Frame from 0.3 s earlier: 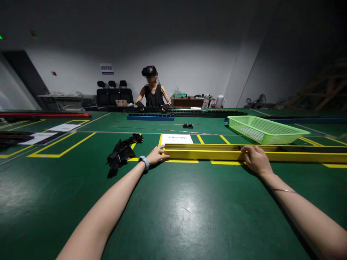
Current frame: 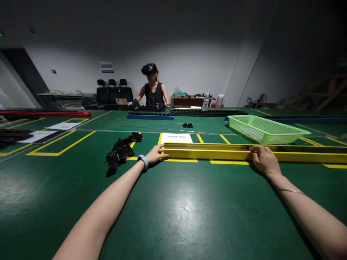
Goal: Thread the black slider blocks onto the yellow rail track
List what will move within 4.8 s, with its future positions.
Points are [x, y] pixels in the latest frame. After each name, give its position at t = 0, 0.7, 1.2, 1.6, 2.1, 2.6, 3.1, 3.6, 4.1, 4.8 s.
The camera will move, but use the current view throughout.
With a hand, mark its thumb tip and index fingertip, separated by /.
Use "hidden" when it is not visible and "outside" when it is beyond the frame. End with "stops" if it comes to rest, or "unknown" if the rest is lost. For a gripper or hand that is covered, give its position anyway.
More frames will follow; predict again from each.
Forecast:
black slider block: [250, 149] [264, 149] [272, 149] [275, 149] hidden hidden hidden hidden hidden hidden
black slider block: hidden hidden hidden hidden hidden hidden hidden [144, 140] [152, 144] [158, 144]
left hand: [169, 156]/[166, 157] [169, 156]/[166, 157] [169, 156]/[166, 158] [169, 156]/[166, 157] [160, 151]/[165, 148] [146, 145]/[143, 141] [146, 144]/[144, 140] [147, 143]/[150, 140] [157, 143]/[154, 140] [163, 147]/[161, 140]
right hand: [254, 152]/[252, 149] [267, 152]/[268, 149] [272, 154]/[275, 150] [273, 154]/[279, 151] [249, 153]/[252, 146] [185, 154]/[183, 146] [181, 157]/[179, 150] [181, 158]/[179, 150] [181, 158]/[179, 150] [178, 151]/[179, 150]

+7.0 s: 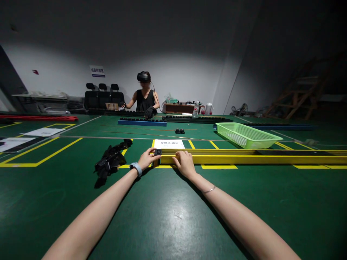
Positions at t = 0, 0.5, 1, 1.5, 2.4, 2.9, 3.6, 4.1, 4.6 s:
black slider block: [158, 152] [160, 152] [164, 151] [165, 152] hidden hidden [172, 153] [177, 153] [183, 152]
left hand: [160, 156]/[157, 149] [160, 157]/[157, 147] [161, 156]/[159, 149] [161, 156]/[159, 149] [163, 161]/[164, 160] stops
right hand: [174, 158]/[176, 156] [174, 157]/[176, 156] [175, 157]/[176, 155] [174, 160]/[173, 154] [163, 167]/[160, 154] [165, 166]/[162, 155] [174, 163]/[171, 153] [182, 162]/[177, 152] [188, 161]/[183, 151]

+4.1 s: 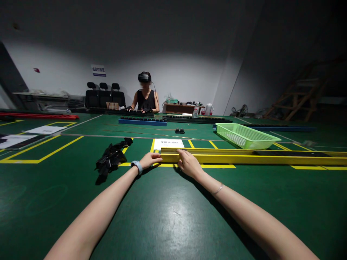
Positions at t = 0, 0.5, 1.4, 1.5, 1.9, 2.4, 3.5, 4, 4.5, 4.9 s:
black slider block: [177, 152] [183, 151] [191, 151] [192, 151] [195, 151] [200, 152] [221, 153] stops
right hand: [181, 161]/[177, 151] [187, 160]/[183, 151] [195, 160]/[191, 150] [196, 159]/[192, 150] [198, 159]/[195, 150] [203, 158]/[200, 151] [223, 159]/[221, 153] stops

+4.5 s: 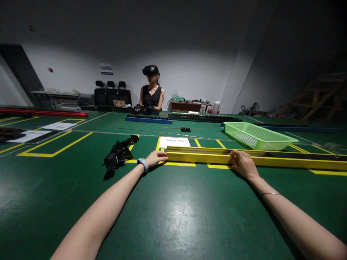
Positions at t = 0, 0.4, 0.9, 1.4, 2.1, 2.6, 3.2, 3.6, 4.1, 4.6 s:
black slider block: [230, 153] [230, 153] [227, 152] [228, 152] [229, 152] [232, 152] [237, 153] [241, 153] [246, 153] [250, 153]
right hand: [234, 159]/[231, 154] [234, 158]/[231, 154] [232, 159]/[226, 152] [233, 160]/[228, 154] [232, 159]/[229, 154] [235, 157]/[233, 155] [240, 157]/[238, 154] [244, 156]/[243, 154] [248, 154]/[248, 154] [252, 155]/[253, 154]

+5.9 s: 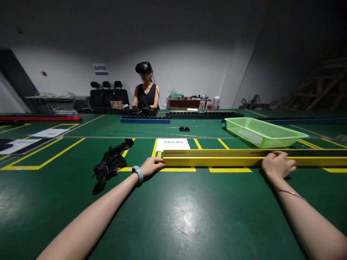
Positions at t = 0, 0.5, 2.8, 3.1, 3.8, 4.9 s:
black slider block: hidden hidden [140, 145] [147, 145] [146, 147] [151, 153]
left hand: [165, 164]/[165, 167] [160, 157]/[163, 159] [141, 150]/[138, 145] [142, 150]/[136, 142] [144, 154]/[143, 142] [147, 157]/[152, 146]

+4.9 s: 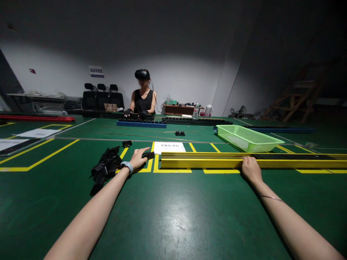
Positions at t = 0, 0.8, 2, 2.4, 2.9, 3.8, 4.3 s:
black slider block: [149, 155] [153, 153] [157, 155] [157, 155] [160, 156] [163, 156] [164, 155]
left hand: [146, 159]/[150, 148] [157, 152]/[155, 150] [162, 158]/[159, 154] [162, 158]/[160, 153] [157, 153]/[158, 152] [158, 154]/[160, 158] [159, 155]/[161, 158]

